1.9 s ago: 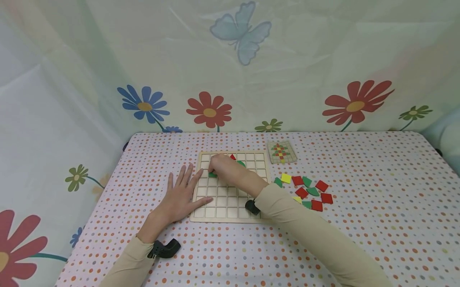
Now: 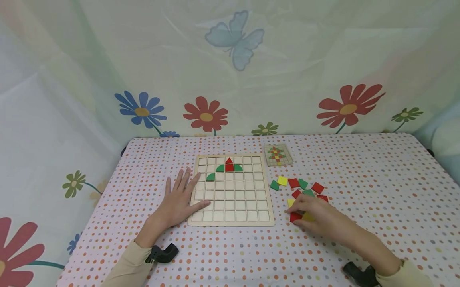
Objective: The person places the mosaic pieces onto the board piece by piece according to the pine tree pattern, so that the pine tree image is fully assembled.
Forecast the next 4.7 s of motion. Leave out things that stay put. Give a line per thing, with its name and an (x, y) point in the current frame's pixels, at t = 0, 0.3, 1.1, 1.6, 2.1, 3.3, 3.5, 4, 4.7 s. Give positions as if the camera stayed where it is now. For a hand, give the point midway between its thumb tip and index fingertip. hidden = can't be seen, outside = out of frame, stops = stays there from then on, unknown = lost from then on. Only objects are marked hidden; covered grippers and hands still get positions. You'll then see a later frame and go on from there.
red square tile: (295, 218) (295, 217) (293, 218) (253, 185) (223, 176) stops
right hand: (299, 221) (299, 221) (299, 221) (263, 188) (232, 174) (227, 174) (228, 174) (230, 176) (294, 192)

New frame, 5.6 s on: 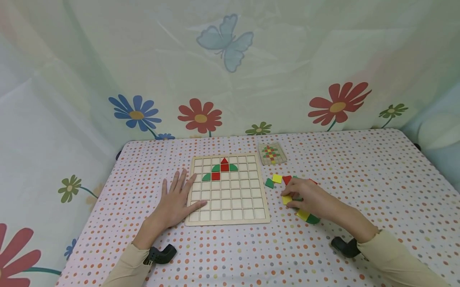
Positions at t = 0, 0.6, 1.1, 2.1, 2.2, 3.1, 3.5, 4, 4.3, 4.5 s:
yellow square tile: (287, 199) (286, 200) (280, 195) (225, 175) stops
right hand: (294, 205) (294, 203) (288, 198) (235, 174) (233, 174) (231, 174) (231, 175) (233, 175) (249, 187) (270, 190)

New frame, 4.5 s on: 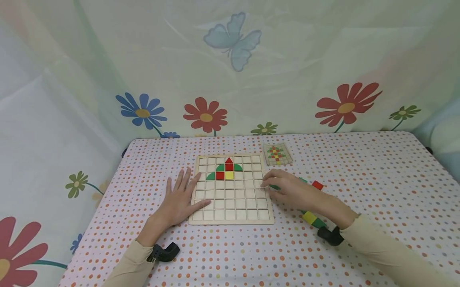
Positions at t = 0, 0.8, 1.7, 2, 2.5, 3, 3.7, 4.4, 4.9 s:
red square tile: (293, 181) (292, 180) (292, 177) (264, 168) (238, 175) stops
right hand: (275, 191) (299, 182) (298, 182) (273, 172) (246, 173) (247, 173) (246, 174) (269, 172) (282, 187)

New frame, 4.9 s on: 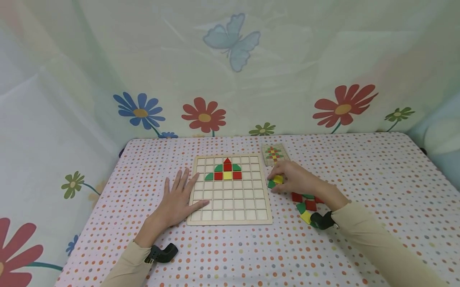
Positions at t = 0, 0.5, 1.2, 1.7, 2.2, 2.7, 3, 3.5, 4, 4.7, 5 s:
green quarter-circle tile: (272, 184) (272, 183) (267, 177) (247, 173) stops
right hand: (280, 187) (279, 187) (276, 179) (254, 173) (253, 173) (254, 173) (255, 174) (279, 177) (306, 189) stops

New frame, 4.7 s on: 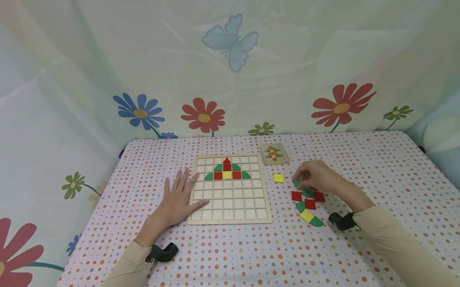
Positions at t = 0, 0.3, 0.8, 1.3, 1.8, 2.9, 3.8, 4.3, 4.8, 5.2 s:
green quarter-circle tile: (298, 183) (296, 182) (248, 184) (218, 183) stops
red square tile: (297, 196) (297, 196) hidden hidden hidden hidden (296, 195) (295, 195) (295, 195) (270, 188)
right hand: (306, 186) (303, 187) (257, 184) (227, 181) (227, 185) (252, 187) (301, 198) (302, 198) (302, 200) (277, 193)

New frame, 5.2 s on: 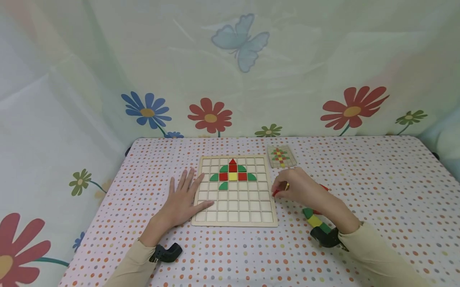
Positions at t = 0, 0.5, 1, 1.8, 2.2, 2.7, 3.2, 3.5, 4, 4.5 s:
red square tile: (277, 191) (234, 185) stops
green quarter-circle tile: (308, 212) (308, 212) (308, 212) (308, 212) (308, 212) (308, 212) (305, 210) (305, 210) (299, 209) (260, 188)
right hand: (283, 197) (243, 185) (240, 184) (243, 185) (266, 191) (312, 212) (314, 215) (314, 214) (306, 210) (269, 191)

